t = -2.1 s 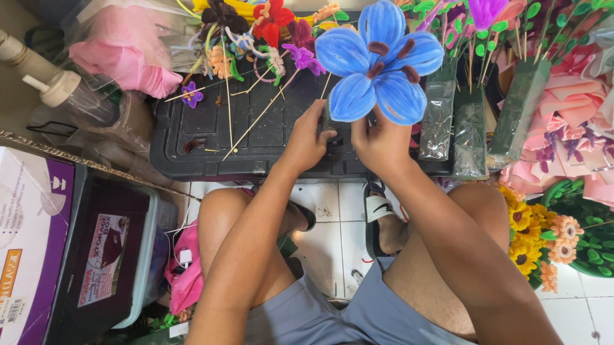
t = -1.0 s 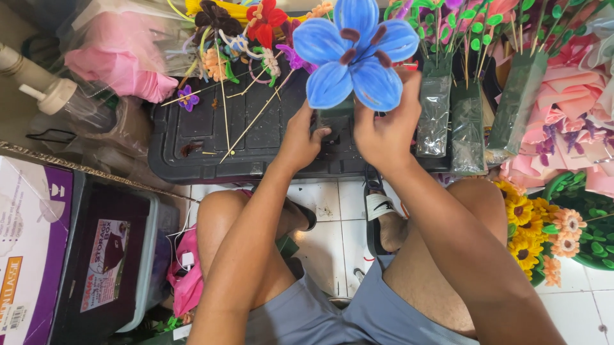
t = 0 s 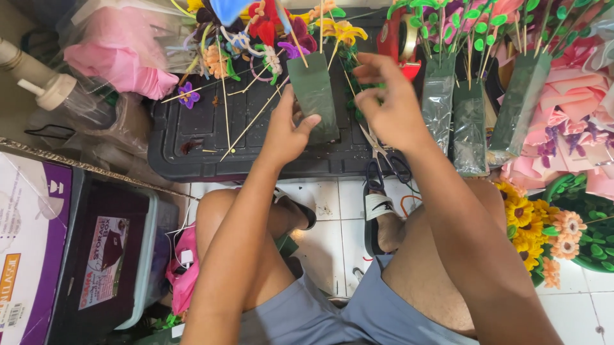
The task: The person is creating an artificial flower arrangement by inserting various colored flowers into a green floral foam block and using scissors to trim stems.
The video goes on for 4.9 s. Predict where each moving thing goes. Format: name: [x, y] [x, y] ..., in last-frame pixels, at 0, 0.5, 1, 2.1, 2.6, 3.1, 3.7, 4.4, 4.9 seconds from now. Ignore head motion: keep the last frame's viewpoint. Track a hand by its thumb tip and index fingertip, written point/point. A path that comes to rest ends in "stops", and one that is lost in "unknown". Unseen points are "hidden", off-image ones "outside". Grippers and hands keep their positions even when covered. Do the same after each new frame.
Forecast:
green foam block with blue and purple lilies: [313, 96] [344, 101] [352, 94] [334, 110] [330, 139] [331, 134] stops
purple lily on a wooden stick: [293, 51] [299, 59] [317, 22] [181, 6] [122, 34] [135, 42] [182, 188] [222, 222] [290, 264]
left hand: [319, 115]/[312, 86] [269, 109]/[259, 95] [277, 106]/[281, 107] [259, 87]/[258, 83] [246, 97]/[242, 94] [269, 99]/[273, 107] [340, 129]/[328, 143] [343, 117]/[334, 143] [337, 136]/[350, 144]
right hand: [364, 97]/[359, 61] [343, 111]/[348, 92] [349, 104]/[354, 87] [336, 105]/[336, 89] [322, 117]/[329, 99] [327, 131]/[334, 142] [349, 124]/[357, 134] [350, 113]/[364, 126] [354, 120]/[362, 130]

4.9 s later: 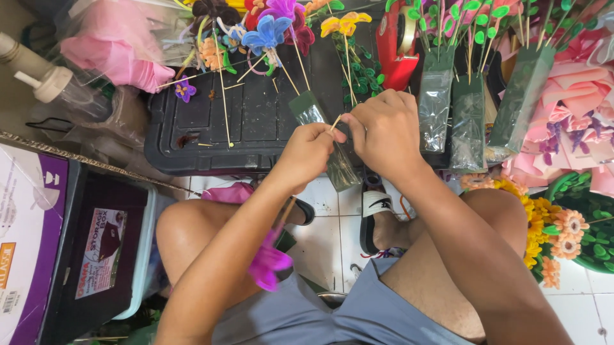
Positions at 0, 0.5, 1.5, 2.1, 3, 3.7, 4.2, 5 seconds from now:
purple lily on a wooden stick: [269, 259] [306, 255] [303, 240] [312, 252] [328, 254] [320, 253] [319, 247] [332, 248]
dark-handled scissors: hidden hidden [380, 147] [369, 158] [373, 156] [371, 157] [370, 156] [376, 146]
left hand: [329, 131]/[342, 140] [346, 144]/[364, 150] [322, 129]/[334, 117] [347, 146]/[356, 116] [357, 158]/[366, 129] [355, 158]/[364, 126] [354, 155]/[361, 123] [357, 148]/[366, 119]
right hand: [345, 115]/[354, 125] [371, 105]/[377, 114] [383, 169]/[392, 144] [359, 156]/[356, 161] [360, 158]/[359, 161] [359, 157]/[356, 164] [360, 157]/[357, 163] [366, 145]/[366, 152]

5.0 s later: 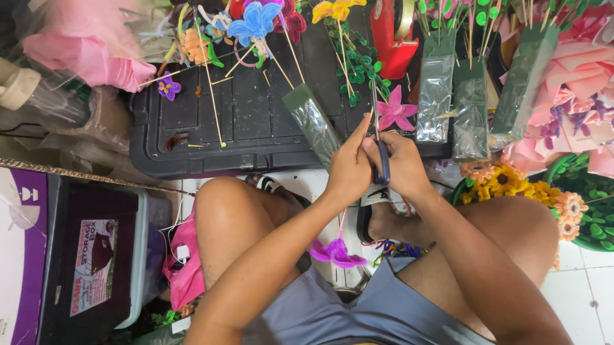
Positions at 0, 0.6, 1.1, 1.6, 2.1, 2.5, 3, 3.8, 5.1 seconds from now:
green foam block with blue and purple lilies: [316, 126] [316, 126] [316, 126] [316, 126] [316, 126] [316, 126] [316, 126] [308, 110] [325, 117]
purple lily on a wooden stick: [338, 252] [326, 249] [328, 252] [265, 246] [160, 165] [124, 95] [150, 15] [50, 15] outside
dark-handled scissors: [378, 142] [379, 146] [378, 140] [367, 128] [373, 140] [373, 140] [373, 140] hidden hidden
left hand: [359, 146]/[367, 114] [357, 154]/[366, 119] [354, 148]/[358, 113] [309, 128]/[315, 110] [300, 135]/[321, 128] [265, 118]/[294, 120] [254, 108]/[264, 104] [207, 99]/[218, 93] [279, 45]/[288, 38]
right hand: [367, 141]/[366, 147] [363, 148]/[363, 151] [364, 145]/[371, 145] [365, 144]/[376, 131] [323, 134]/[320, 123] [301, 136]/[293, 126] [288, 138]/[285, 130] [314, 142]/[314, 117] [319, 132]/[332, 104]

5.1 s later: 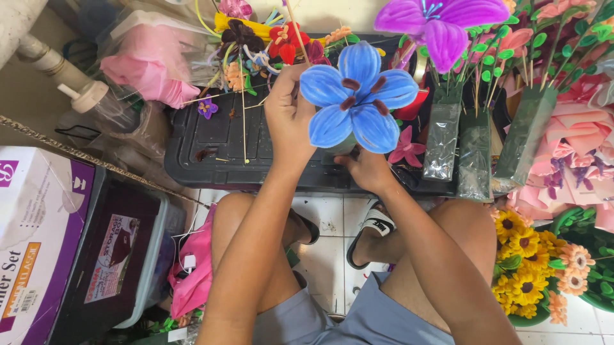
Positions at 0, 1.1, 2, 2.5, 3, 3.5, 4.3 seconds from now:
purple lily on a wooden stick: [293, 21] [300, 23] [305, 22] [310, 9] outside [264, 7] [321, 9]
left hand: [314, 81]/[322, 76] [318, 82]/[327, 76] [316, 78]/[328, 77] [318, 79]/[330, 88] [324, 84]/[333, 89] [321, 97]/[328, 101] [326, 104]/[342, 106]
right hand: [335, 158]/[349, 134] [335, 159]/[349, 124] [336, 157]/[340, 142] [338, 160]/[344, 144] stops

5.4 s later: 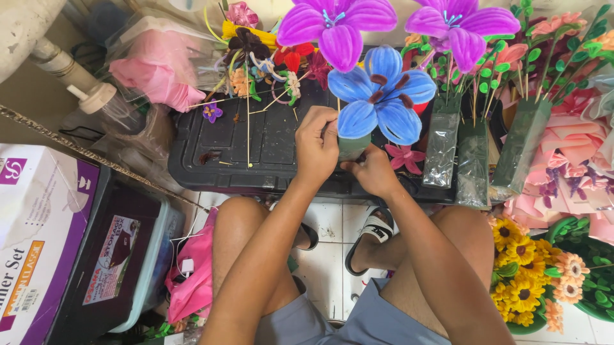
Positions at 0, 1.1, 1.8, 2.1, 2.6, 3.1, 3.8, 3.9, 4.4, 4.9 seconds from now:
green foam block with blue and purple lilies: [353, 147] [360, 154] [354, 140] [362, 131] [362, 135] [364, 136] [350, 127] [345, 130] stops
purple lily on a wooden stick: [335, 26] [333, 50] [312, 36] [322, 34] [328, 32] [332, 33] [310, 24] [302, 24] [297, 26] [298, 26]
wrapped foam block with peach, pink and purple flowers: [442, 142] [442, 142] [442, 142] [442, 142] [442, 142] [442, 142] [442, 142] [442, 142] [439, 137] [450, 111]
left hand: [333, 116]/[346, 121] [334, 123]/[340, 124] [337, 109]/[342, 102] [337, 103]/[343, 102] [338, 103]/[341, 108] [341, 105]/[341, 113] [337, 100]/[340, 102] [332, 100]/[336, 99] [326, 107]/[329, 90] [329, 106]/[331, 91]
right hand: [344, 164]/[349, 151] [337, 158]/[342, 139] [337, 167]/[342, 152] [352, 136]/[354, 103] [366, 126]/[377, 101] [382, 108]/[389, 95] [473, 121]/[492, 118] [456, 124]/[471, 124] [439, 124]/[453, 123] [442, 114]/[459, 98]

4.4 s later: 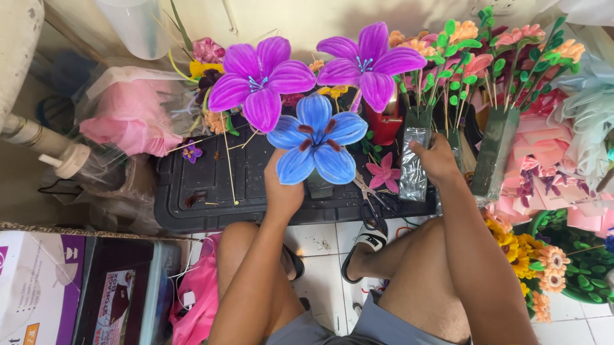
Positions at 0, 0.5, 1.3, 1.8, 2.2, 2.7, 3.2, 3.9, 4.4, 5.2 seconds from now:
green foam block with blue and purple lilies: [319, 179] [320, 180] [319, 179] [319, 181] [325, 178] [323, 178] [326, 177] [328, 175] [333, 176] [324, 167]
purple lily on a wooden stick: [261, 83] [261, 84] [262, 83] [265, 84] [278, 86] [284, 73] [284, 72] [294, 66] [305, 76] [279, 51]
wrapped foam block with peach, pink and purple flowers: [415, 157] [420, 142] [422, 143] [427, 143] [418, 145] [409, 156] stops
left hand: [300, 155]/[301, 139] [302, 155]/[302, 140] [300, 155]/[301, 139] [303, 157]/[304, 143] [313, 154]/[311, 159] [301, 149]/[309, 155] [304, 148]/[310, 153] [306, 147]/[314, 152] [313, 152]/[315, 155] [304, 137]/[306, 138]
right hand: [414, 143]/[428, 139] [415, 139]/[429, 122] [420, 145]/[434, 126] [423, 139]/[439, 115] [430, 138]/[437, 124] [409, 142]/[426, 132] [414, 142]/[431, 126] [346, 142]/[340, 139] [348, 141]/[340, 141] [337, 147]/[347, 142]

